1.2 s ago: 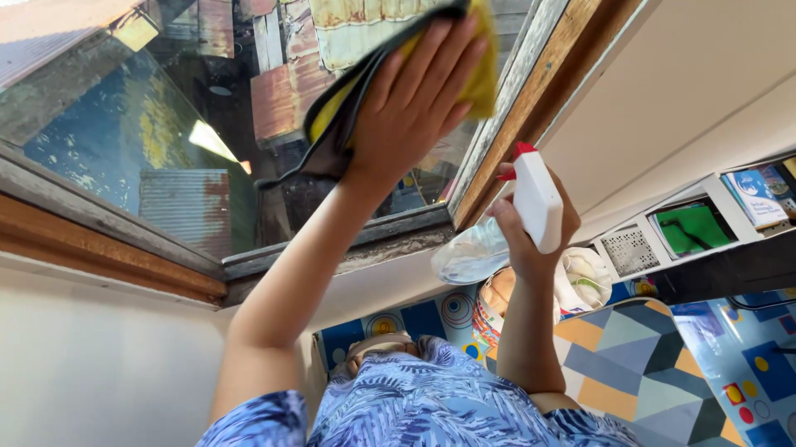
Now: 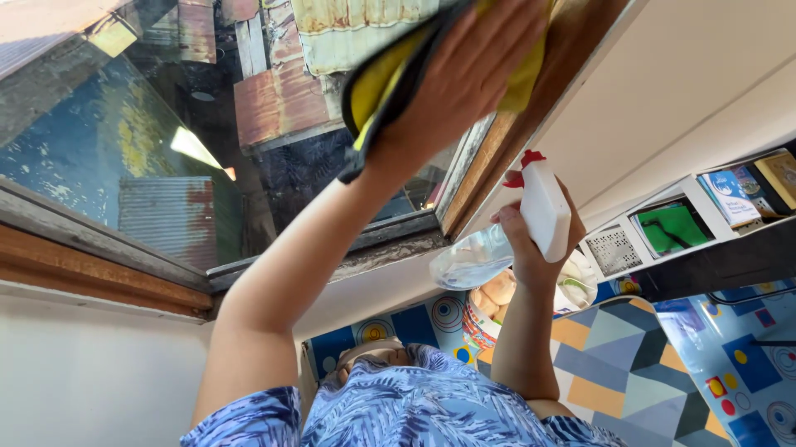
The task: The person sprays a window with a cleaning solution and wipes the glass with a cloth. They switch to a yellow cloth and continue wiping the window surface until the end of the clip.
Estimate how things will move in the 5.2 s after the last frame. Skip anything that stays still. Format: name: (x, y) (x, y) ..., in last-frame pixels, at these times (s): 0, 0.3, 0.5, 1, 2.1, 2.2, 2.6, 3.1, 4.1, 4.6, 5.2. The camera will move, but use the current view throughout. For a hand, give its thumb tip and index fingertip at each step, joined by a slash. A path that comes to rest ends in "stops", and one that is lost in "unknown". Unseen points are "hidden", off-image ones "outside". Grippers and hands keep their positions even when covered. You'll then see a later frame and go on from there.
yellow cloth with black trim: (435, 62) (400, 85) (427, 70) (409, 66) (365, 167) (380, 134) (402, 171) (418, 128) (403, 176) (394, 202) (375, 170)
clear spray bottle with white and red head: (512, 231) (513, 229) (513, 230) (489, 220) (489, 217) (487, 221) (486, 228) (501, 225) (523, 233) (502, 226) (483, 216)
left hand: (509, 65)/(544, 21) (477, 82)/(505, 37) (501, 60)/(536, 20) (486, 58)/(516, 12) (431, 162)/(456, 138) (452, 131)/(480, 96) (454, 170)/(482, 145) (483, 116)/(516, 83) (451, 162)/(482, 145) (434, 188)/(451, 163) (428, 162)/(437, 132)
right hand: (507, 205)/(529, 166) (508, 205)/(533, 166) (509, 206)/(534, 170) (485, 194)/(511, 155) (500, 179)/(535, 146) (495, 182)/(533, 151) (492, 192)/(523, 154) (508, 193)/(540, 159) (528, 202)/(553, 166) (497, 190)/(524, 158) (480, 184)/(497, 148)

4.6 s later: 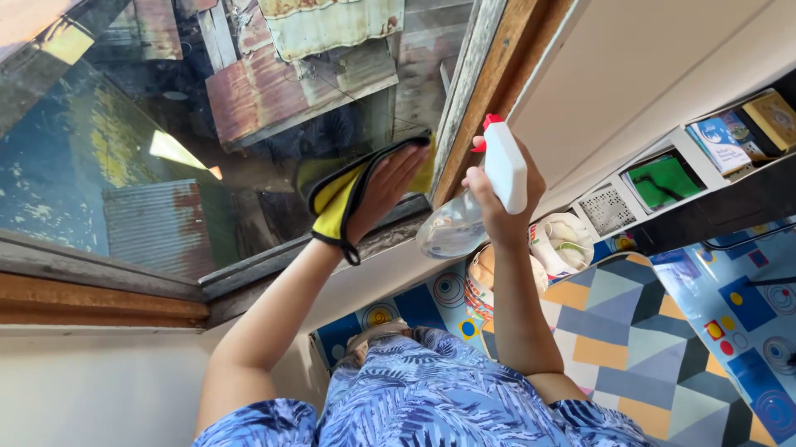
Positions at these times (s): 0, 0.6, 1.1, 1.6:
yellow cloth with black trim: (367, 189) (341, 158) (240, 106) (210, 144)
clear spray bottle with white and red head: (478, 201) (456, 193) (440, 196) (396, 204)
left hand: (407, 169)/(421, 141) (396, 142)/(398, 111) (314, 94)/(291, 30) (261, 119)/(234, 72)
right hand: (468, 165)/(492, 128) (449, 160)/(463, 120) (425, 161)/(443, 124) (379, 173)/(389, 130)

